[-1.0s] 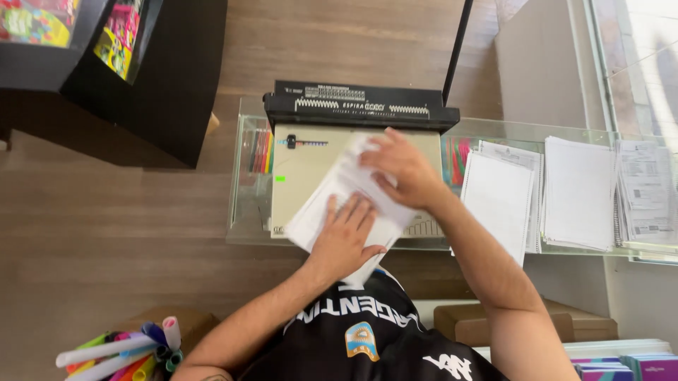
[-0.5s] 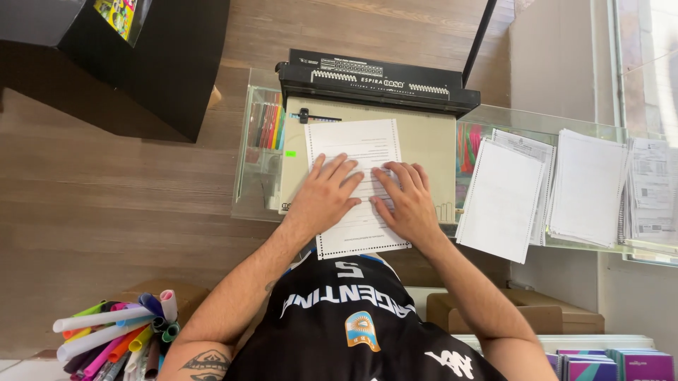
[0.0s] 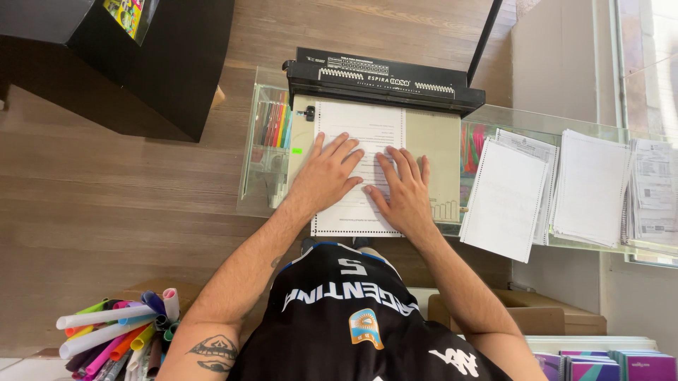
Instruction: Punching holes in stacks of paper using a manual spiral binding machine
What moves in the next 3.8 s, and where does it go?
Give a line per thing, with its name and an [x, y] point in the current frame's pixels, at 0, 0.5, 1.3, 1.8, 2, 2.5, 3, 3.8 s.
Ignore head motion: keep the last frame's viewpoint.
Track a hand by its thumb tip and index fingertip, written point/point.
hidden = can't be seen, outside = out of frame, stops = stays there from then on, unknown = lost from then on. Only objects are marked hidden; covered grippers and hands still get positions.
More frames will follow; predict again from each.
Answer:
printed paper sheets with punched edges: [359, 169] [357, 165] [357, 162] [349, 169] [347, 172] [344, 171] [340, 167] [346, 171]
black binding machine lever: [486, 35] [486, 35] [486, 35] [485, 13] [486, 9] [530, 139] [477, 208] [528, 74]
left hand: [360, 181]/[362, 153] [362, 172]/[360, 142] [368, 169]/[368, 140] [363, 173]/[360, 145] stops
right hand: [367, 186]/[379, 157] [361, 181]/[372, 150] [374, 163]/[383, 130] [469, 15]/[503, 2] [459, 11]/[481, 2] [473, 144]/[512, 116] [449, 224]/[478, 198] [479, 78]/[541, 54]

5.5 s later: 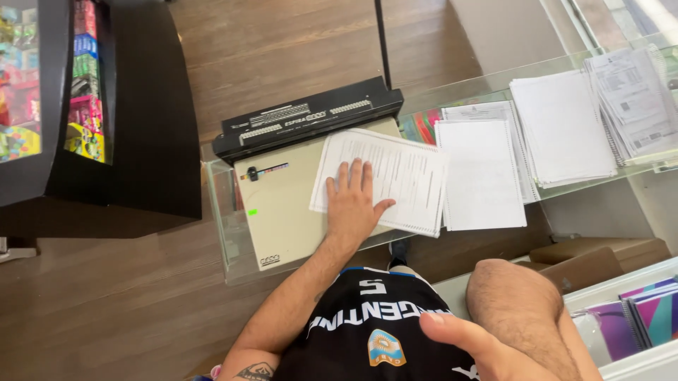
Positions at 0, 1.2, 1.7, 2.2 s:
printed paper sheets with punched edges: [381, 182] [386, 182] [476, 145] [589, 119]
left hand: [394, 202]/[366, 166] [406, 212]/[379, 189] [434, 227]/[428, 203] [392, 190]/[383, 177]

